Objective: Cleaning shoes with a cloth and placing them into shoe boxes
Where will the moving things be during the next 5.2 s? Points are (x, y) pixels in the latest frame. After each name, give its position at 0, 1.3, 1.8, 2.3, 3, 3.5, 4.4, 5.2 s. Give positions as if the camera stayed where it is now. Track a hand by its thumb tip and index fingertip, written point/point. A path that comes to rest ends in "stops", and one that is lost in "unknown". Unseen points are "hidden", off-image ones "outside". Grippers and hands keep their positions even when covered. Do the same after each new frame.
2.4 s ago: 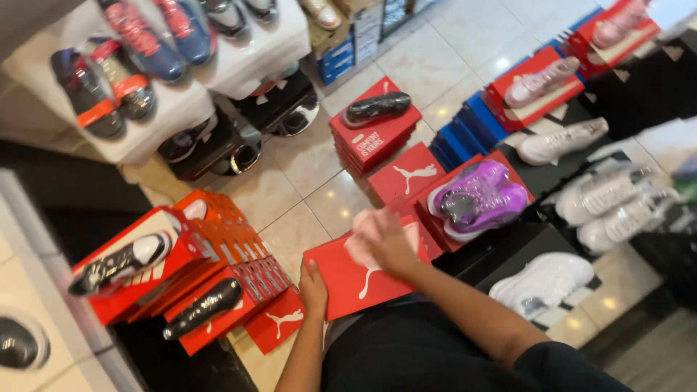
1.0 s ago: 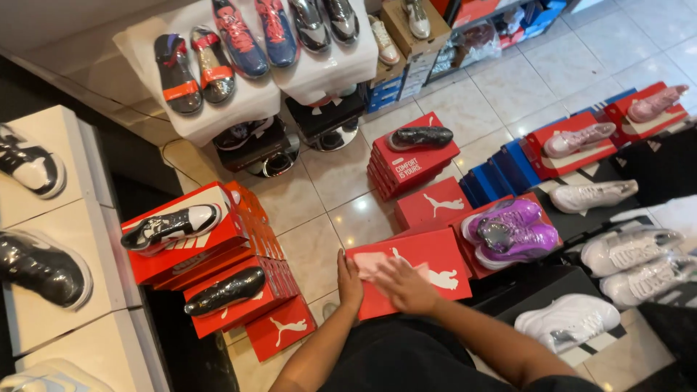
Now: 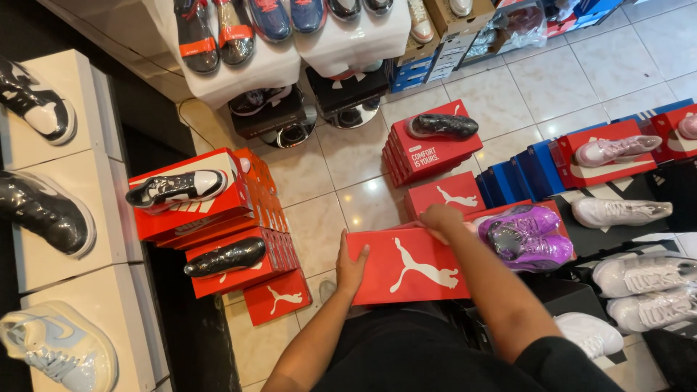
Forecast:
pink cloth: (423, 224) (454, 221) (469, 291) (362, 308) (340, 254) (349, 259) (350, 289) (419, 320)
red Puma shoe box: (408, 265) (404, 267) (406, 266) (406, 261) (410, 267) (405, 264) (407, 262) (426, 301)
left hand: (368, 245)/(344, 230) (350, 244)/(344, 230) (352, 245)/(345, 231) (354, 246)/(344, 232) (342, 264)/(341, 263) (346, 253)/(347, 245) (346, 280)/(350, 276) (410, 342)/(425, 326)
right hand: (413, 219)/(424, 219) (448, 227)/(453, 215) (477, 286)/(477, 278) (389, 300)/(381, 294) (408, 273)/(418, 261) (426, 266)/(467, 234) (429, 266)/(470, 234) (513, 367)/(516, 356)

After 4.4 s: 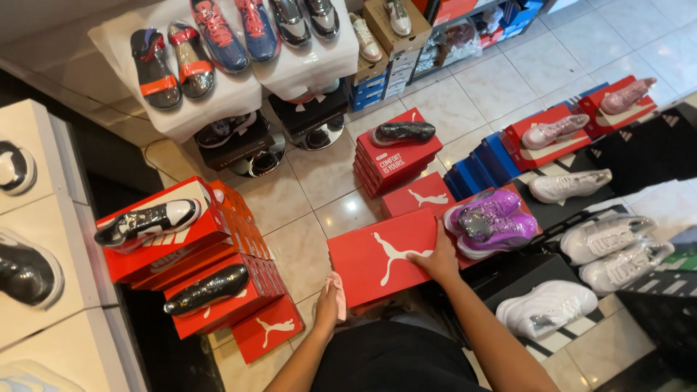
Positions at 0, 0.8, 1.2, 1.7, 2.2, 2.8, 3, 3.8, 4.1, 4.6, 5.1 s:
pink cloth: (338, 294) (406, 306) (461, 297) (449, 293) (435, 327) (422, 340) (395, 338) (318, 300) (343, 304) (312, 352) outside
red Puma shoe box: (389, 257) (417, 293) (420, 296) (434, 297) (434, 298) (428, 300) (423, 297) (386, 245) (389, 251) (361, 285) (279, 377)
left hand: (332, 285)/(337, 283) (402, 329)/(414, 311) (469, 327)/(477, 304) (453, 318)/(464, 301) (425, 362)/(437, 353) (405, 374)/(421, 368) (379, 366)/(391, 362) (321, 280)/(327, 281) (345, 271)/(336, 278) (315, 318)/(318, 315) outside
right hand: (410, 257)/(442, 221) (502, 336)/(503, 326) (478, 341)/(486, 333) (488, 342)/(490, 329) (492, 343)/(490, 330) (490, 342)/(490, 329) (485, 338)/(485, 324) (445, 257)/(452, 242) (430, 241)/(437, 234) (415, 287)/(426, 271) (327, 382)/(338, 357)

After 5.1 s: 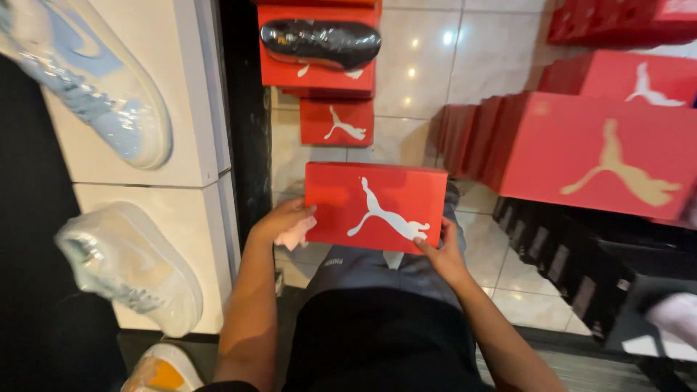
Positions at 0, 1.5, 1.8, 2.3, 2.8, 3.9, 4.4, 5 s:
pink cloth: (296, 232) (284, 146) (288, 148) (288, 145) (287, 139) (511, 242) (580, 143) (696, 193)
red Puma shoe box: (375, 207) (323, 126) stops
left hand: (314, 208)/(315, 201) (287, 130)/(287, 126) (289, 132)/(284, 127) (291, 129)/(286, 122) (289, 125)/(283, 119) (520, 230)/(530, 210) (598, 121)/(604, 110) outside
right hand: (413, 235)/(432, 215) (347, 137)/(365, 125) (348, 139)/(367, 129) (352, 136)/(368, 129) (350, 138)/(369, 131) (508, 237)/(519, 208) (581, 142)/(605, 123) (677, 175)/outside

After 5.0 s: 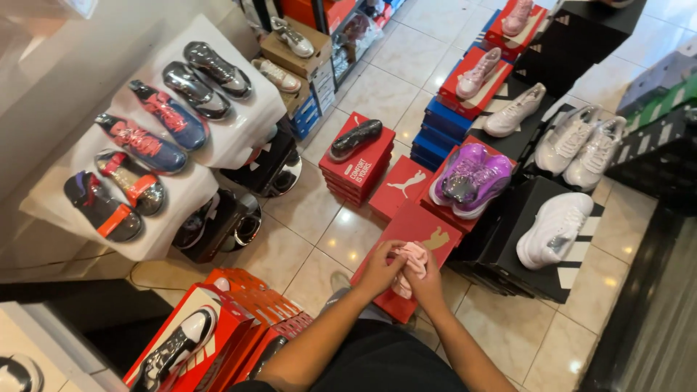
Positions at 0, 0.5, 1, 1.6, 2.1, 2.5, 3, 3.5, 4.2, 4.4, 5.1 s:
pink cloth: (409, 266) (394, 228) (385, 226) (363, 204) (374, 208) (370, 206) (355, 195) (349, 262) (427, 281) (421, 230) (455, 243)
red Puma shoe box: (402, 186) (402, 186) (402, 186) (402, 186) (404, 185) (402, 182) (408, 153) (410, 220) (410, 259) (410, 262) (411, 253)
left hand: (406, 256)/(407, 243) (371, 204)/(375, 199) (373, 197)/(380, 192) (394, 166)/(396, 164) (405, 174)/(411, 158) (403, 170)/(411, 159) (414, 130)/(431, 114) (429, 176)/(450, 162) (439, 217)/(434, 214) stops
right hand: (400, 267)/(414, 241) (387, 224)/(406, 213) (382, 225)/(396, 215) (369, 198)/(375, 208) (381, 212)/(382, 211) (377, 209)/(377, 208) (366, 204)/(366, 204) (360, 267)/(366, 269) (408, 256)/(434, 261) (391, 221)/(417, 215) (459, 234)/(449, 245)

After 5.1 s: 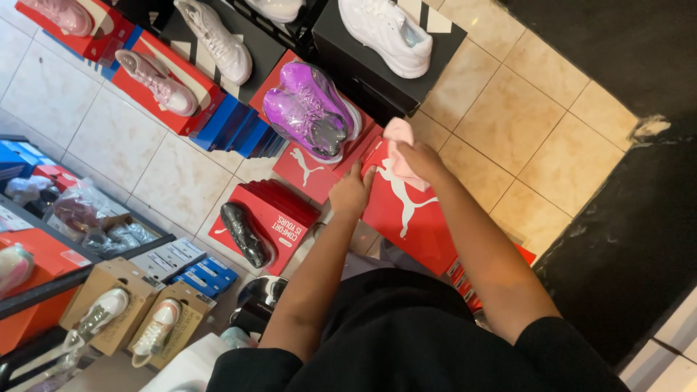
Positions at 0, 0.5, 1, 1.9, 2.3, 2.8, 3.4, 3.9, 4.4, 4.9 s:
pink cloth: (403, 152) (434, 169) (423, 173) (481, 241) (436, 274) (361, 219) (349, 257) (365, 164) (344, 186) (471, 204)
left hand: (374, 169)/(361, 165) (376, 167)/(363, 166) (369, 166)/(366, 161) (372, 169)/(368, 160) (375, 166)/(370, 157) (375, 168)/(369, 157) (344, 249)/(357, 231) (377, 148)/(378, 145) (339, 192)/(341, 177) (406, 212)/(379, 175)
right hand: (395, 150)/(402, 156) (415, 193)/(416, 166) (400, 193)/(404, 170) (460, 229)/(473, 218) (445, 256)/(452, 257) (367, 209)/(359, 216) (356, 260)/(348, 251) (405, 239)/(431, 211) (408, 240)/(434, 208) (468, 187)/(465, 169)

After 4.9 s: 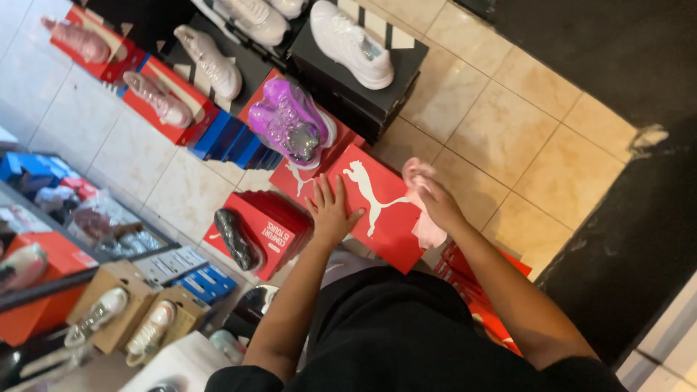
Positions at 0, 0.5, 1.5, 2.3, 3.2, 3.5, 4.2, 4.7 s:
pink cloth: (424, 204) (399, 187) (442, 259) (420, 148) (438, 150) (402, 157) (390, 173) (418, 321)
red Puma shoe box: (379, 207) (382, 207) (376, 217) (410, 185) (404, 181) (411, 183) (410, 181) (374, 215)
left hand: (365, 211)/(339, 176) (362, 208)/(336, 176) (323, 188)/(327, 175) (387, 84)/(390, 98) (385, 79)/(390, 91) (384, 82)/(389, 93) (373, 93)/(383, 107) (323, 183)/(338, 167)
right hand: (420, 187)/(417, 170) (379, 170)/(375, 166) (457, 243)/(459, 241) (404, 137)/(408, 127) (418, 163)/(427, 162) (379, 144)/(384, 145) (361, 166)/(355, 168) (422, 300)/(419, 303)

